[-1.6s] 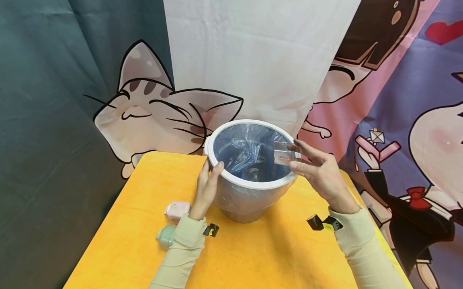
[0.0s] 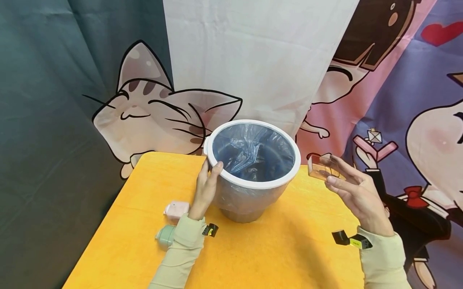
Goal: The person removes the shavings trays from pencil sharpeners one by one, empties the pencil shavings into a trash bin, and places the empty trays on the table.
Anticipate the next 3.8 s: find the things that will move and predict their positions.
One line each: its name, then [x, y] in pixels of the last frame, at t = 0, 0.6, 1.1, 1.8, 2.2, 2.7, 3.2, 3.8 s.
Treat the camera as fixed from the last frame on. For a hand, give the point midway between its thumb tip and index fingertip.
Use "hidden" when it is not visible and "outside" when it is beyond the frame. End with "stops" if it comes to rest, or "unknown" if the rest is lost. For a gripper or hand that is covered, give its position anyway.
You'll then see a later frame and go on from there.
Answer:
clear plastic shavings tray: [323, 167] [319, 182] [312, 196] [300, 212] [292, 218] [278, 227] [262, 235] [239, 238]
right hand: [333, 168] [328, 182] [319, 195] [305, 212] [296, 219] [282, 229] [266, 237] [243, 239]

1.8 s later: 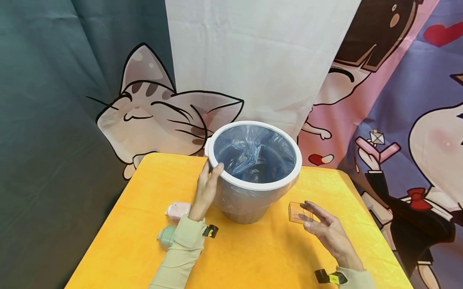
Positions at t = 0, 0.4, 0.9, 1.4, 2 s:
clear plastic shavings tray: [301, 213] [293, 220] [279, 229] [263, 237] [241, 239]
right hand: [306, 213] [297, 220] [283, 230] [267, 238] [244, 240]

